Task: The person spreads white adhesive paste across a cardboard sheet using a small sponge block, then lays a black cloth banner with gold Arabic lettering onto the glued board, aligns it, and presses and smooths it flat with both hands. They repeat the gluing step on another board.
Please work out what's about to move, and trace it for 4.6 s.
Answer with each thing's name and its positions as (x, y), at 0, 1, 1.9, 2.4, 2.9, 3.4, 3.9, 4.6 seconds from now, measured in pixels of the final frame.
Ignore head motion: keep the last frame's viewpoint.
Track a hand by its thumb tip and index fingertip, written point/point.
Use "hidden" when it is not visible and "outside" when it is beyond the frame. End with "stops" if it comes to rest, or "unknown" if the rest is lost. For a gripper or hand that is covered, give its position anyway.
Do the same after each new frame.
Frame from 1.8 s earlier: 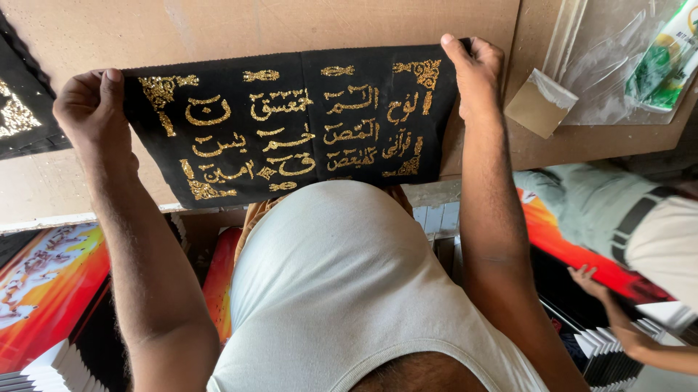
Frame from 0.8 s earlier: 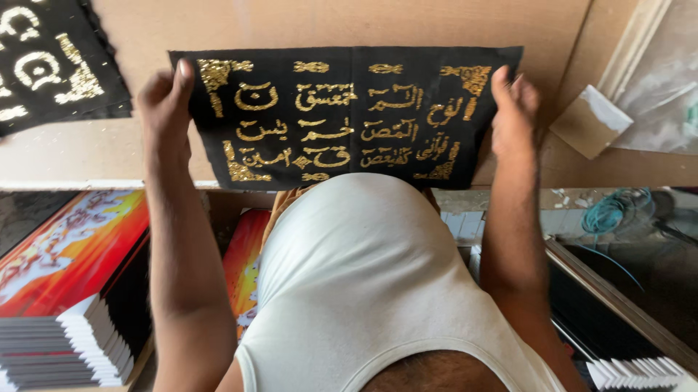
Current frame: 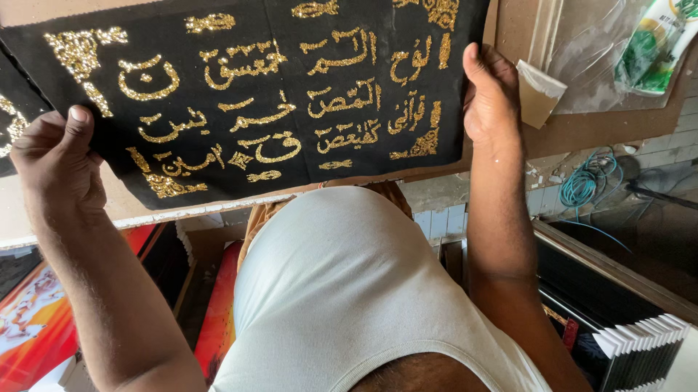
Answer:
black banner with gold Arabic lettering on a board: (273, 96) (315, 86) (269, 94) (239, 80) (253, 82) (254, 82) (247, 78) (247, 83)
left hand: (81, 114)/(85, 125) (56, 83)/(97, 72) (67, 97)/(90, 94) (173, 84)/(110, 47) (184, 89)/(120, 60) (183, 72)/(119, 36) (181, 70)/(115, 36) (179, 71)/(112, 35)
right hand: (473, 51)/(463, 48) (478, 39)/(460, 35) (433, 50)/(415, 49) (322, 65)/(351, 20) (323, 78)/(356, 28) (331, 56)/(362, 2) (245, 74)/outside (331, 50)/outside

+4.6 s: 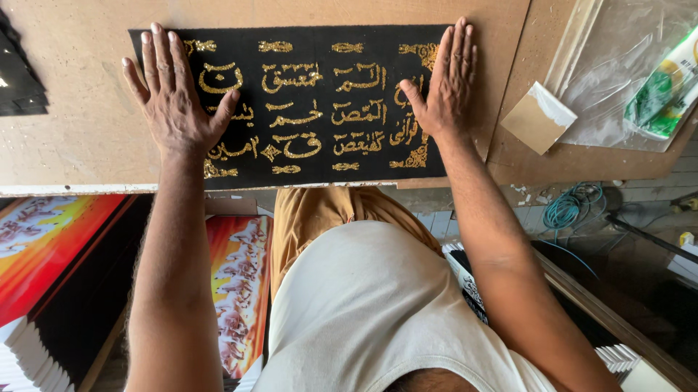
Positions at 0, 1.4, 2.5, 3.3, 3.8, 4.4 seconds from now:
black banner with gold Arabic lettering on a board: (309, 107) (305, 140) (222, 108) hidden hidden hidden
left hand: (241, 88)/(168, 33) (268, 213)/(237, 160) (207, 179)/(205, 176) outside unknown
right hand: (403, 83)/(455, 27) (380, 199)/(392, 142) (316, 200)/(334, 135) (207, 125)/(243, 58) (198, 129)/(246, 60) (207, 134)/(256, 66)

